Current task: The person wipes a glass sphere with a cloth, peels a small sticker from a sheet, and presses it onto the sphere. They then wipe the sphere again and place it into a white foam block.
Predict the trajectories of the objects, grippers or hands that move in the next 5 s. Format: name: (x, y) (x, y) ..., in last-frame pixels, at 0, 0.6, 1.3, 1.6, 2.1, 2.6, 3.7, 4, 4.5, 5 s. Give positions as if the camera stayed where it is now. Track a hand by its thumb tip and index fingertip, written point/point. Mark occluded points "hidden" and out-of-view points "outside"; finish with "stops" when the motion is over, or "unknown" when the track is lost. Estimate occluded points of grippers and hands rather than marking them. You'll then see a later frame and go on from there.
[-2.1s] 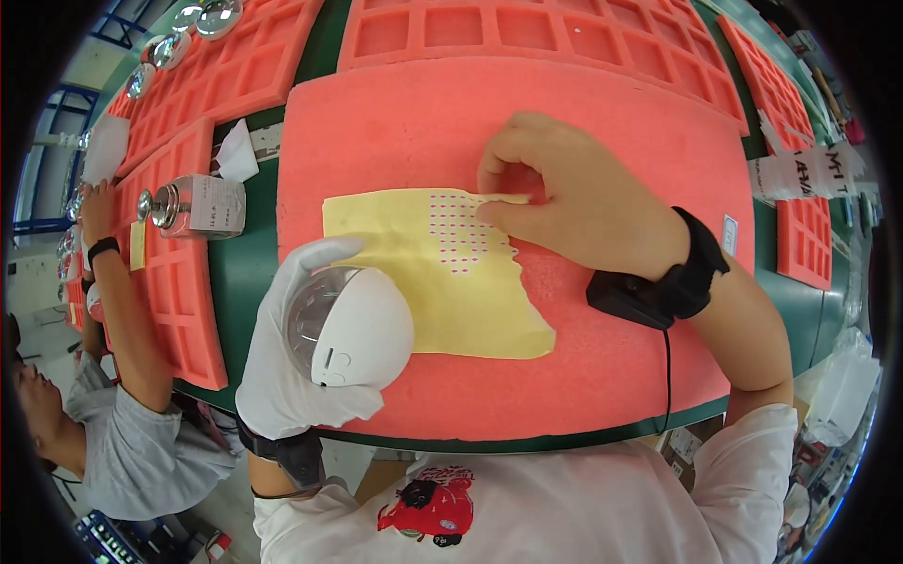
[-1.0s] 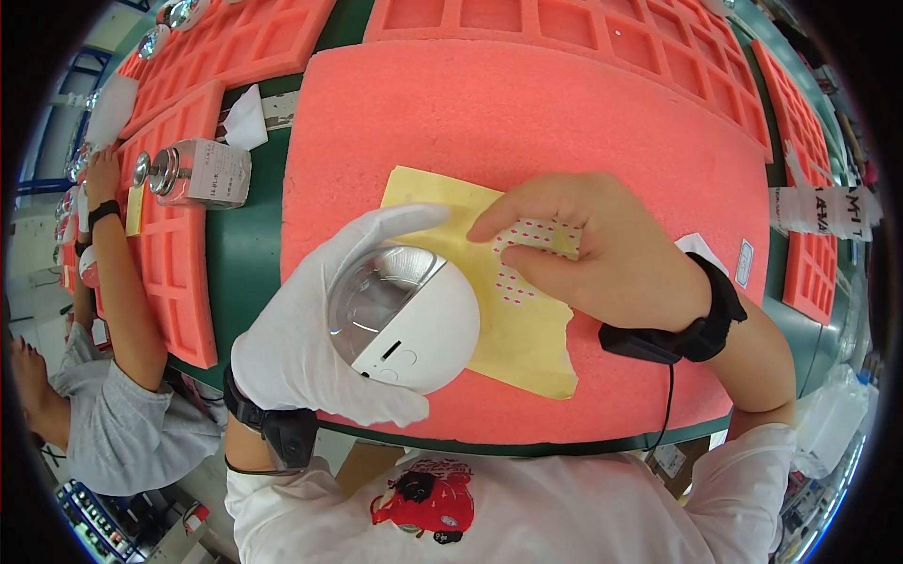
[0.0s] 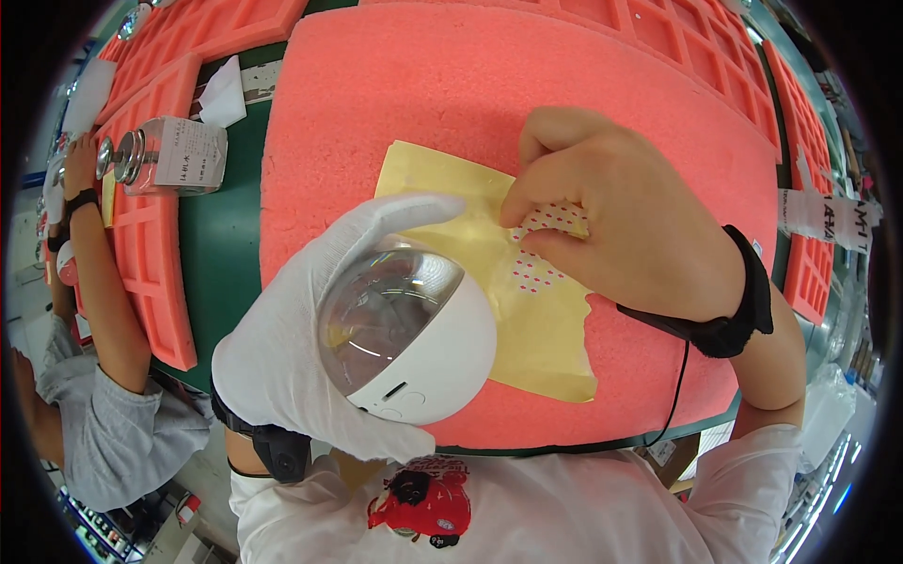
white and clear glass sphere: (408, 331) (414, 329) (486, 365) (586, 401) (597, 362) (587, 397) (477, 264) (590, 269) (610, 276) (587, 251)
white foam block: (88, 96) (88, 96) (88, 96) (88, 96) (88, 96) (88, 96) (843, 441) hidden hidden hidden
left hand: (468, 469)/(422, 208) (456, 472)/(437, 200) (528, 477)/(508, 241) (592, 467)/(625, 281) (610, 429)/(627, 286) (581, 458)/(625, 334) (466, 322)/(473, 188) (576, 304)/(594, 201) (633, 345)/(615, 195) (617, 315)/(589, 174)
right hand: (544, 229)/(529, 211) (542, 229)/(534, 216) (643, 436)/(646, 418) (668, 463)/(679, 456) (664, 407)/(671, 405) (642, 236)/(638, 224) (811, 366)/(810, 365) (807, 359)/(809, 349) (806, 294)/(801, 279) (684, 290)/(679, 280)

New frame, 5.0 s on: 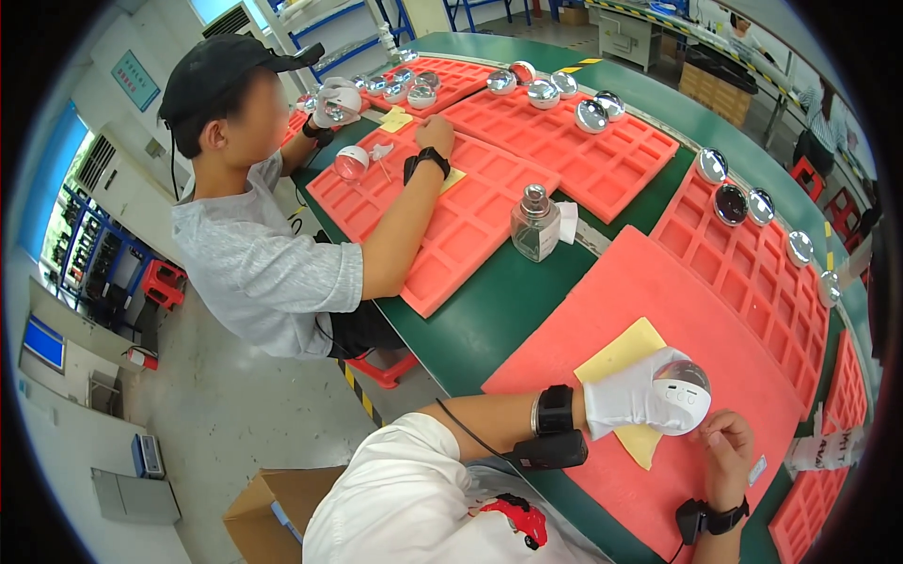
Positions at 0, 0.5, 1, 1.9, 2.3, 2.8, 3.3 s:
white and clear glass sphere: (679, 396) (675, 401) (675, 402) (651, 379) (660, 399) (675, 419) (673, 419)
left hand: (682, 420)/(692, 369) (678, 430)/(687, 377) (681, 429)/(691, 379) (657, 396)/(659, 355) (658, 433)/(676, 378) (674, 463)/(695, 389) (675, 465)/(695, 383)
right hand: (711, 433)/(710, 432) (709, 429)/(708, 429) (708, 430)/(706, 431) (681, 404)/(676, 398) (703, 436)/(707, 430) (682, 462)/(690, 451) (680, 461)/(687, 447)

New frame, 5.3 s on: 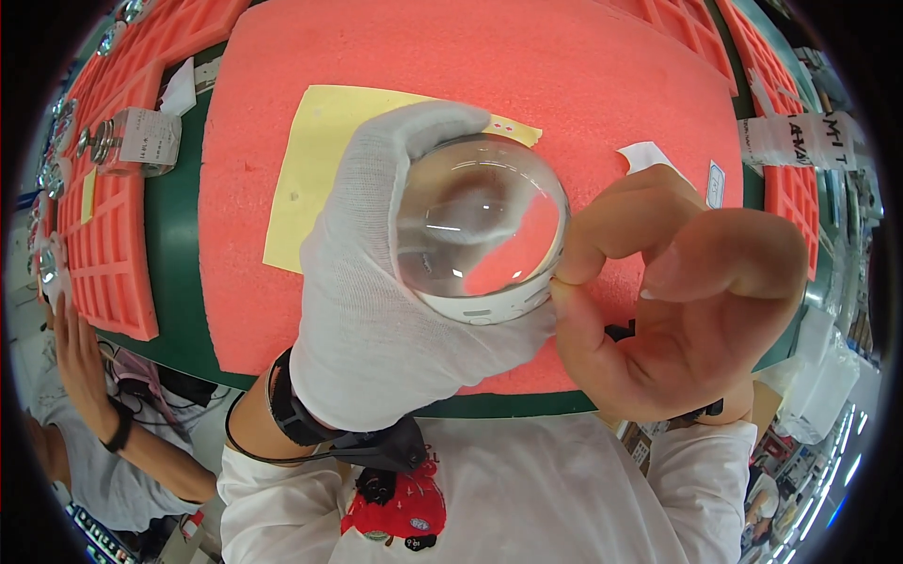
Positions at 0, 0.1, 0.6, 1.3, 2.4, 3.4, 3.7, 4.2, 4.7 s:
white and clear glass sphere: (481, 228) (475, 225) (480, 235) (484, 257) (469, 248) (510, 273) (511, 268) (505, 260) (500, 261)
small red arrow sticker: hidden hidden (583, 166) (553, 160) (575, 137) hidden hidden hidden hidden
small red arrow sticker: hidden (545, 272) hidden hidden (509, 308) hidden hidden hidden hidden
left hand: (546, 300)/(482, 123) (537, 287)/(476, 123) (545, 286)/(488, 130) (550, 294)/(480, 157) (550, 308)/(477, 148) (542, 344)/(503, 177) (543, 335)/(510, 170) (537, 322)/(503, 163) (537, 314)/(508, 164)
right hand: (563, 287)/(632, 277) (557, 281)/(630, 238) (543, 307)/(582, 151) (531, 330)/(539, 142) (569, 340)/(567, 131) (531, 351)/(529, 132) (533, 349)/(524, 132) (528, 336)/(528, 127) (534, 337)/(521, 134)

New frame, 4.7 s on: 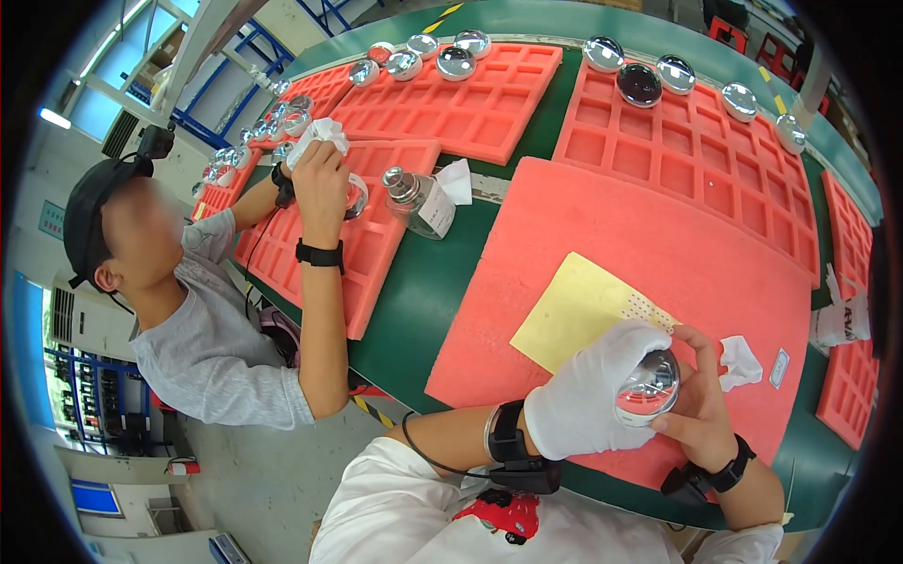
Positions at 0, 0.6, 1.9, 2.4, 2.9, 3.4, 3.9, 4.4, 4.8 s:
white and clear glass sphere: (645, 386) (644, 386) (633, 367) (623, 374) (635, 370) (636, 369) (635, 373) (638, 379) (647, 387)
small red arrow sticker: hidden hidden (665, 321) (674, 317) (684, 329) (694, 341) (704, 354) (684, 325) (689, 339)
small red arrow sticker: hidden hidden hidden (679, 443) (664, 406) (655, 398) (651, 410) hidden hidden
left hand: (652, 421)/(665, 338) (653, 419)/(664, 339) (650, 410)/(654, 325) (640, 421)/(648, 322) (656, 413)/(653, 322) (654, 403)/(649, 320) (653, 415)/(653, 326) (644, 413)/(647, 327) (658, 414)/(664, 341)
right hand: (651, 425)/(673, 320) (649, 424)/(672, 324) (642, 417)/(660, 321) (668, 433)/(681, 315) (668, 421)/(669, 404) (659, 411)/(663, 393) (656, 428)/(691, 339) (647, 418)/(676, 316) (654, 424)/(682, 328)

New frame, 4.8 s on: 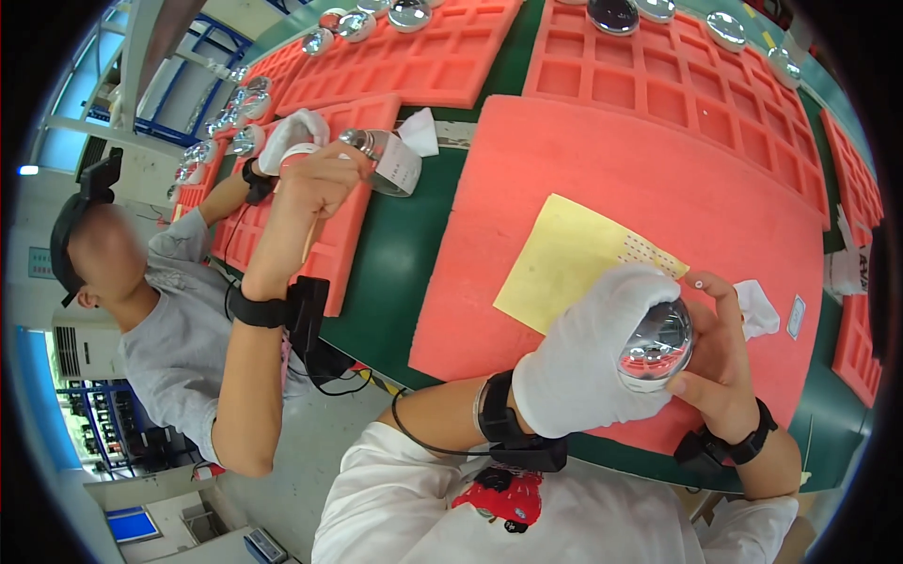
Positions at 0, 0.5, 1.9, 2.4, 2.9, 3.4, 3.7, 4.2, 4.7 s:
left hand: (668, 374)/(670, 286) (671, 380)/(674, 283) (665, 396)/(676, 291) (664, 395)/(676, 290) (666, 393)/(675, 289) stops

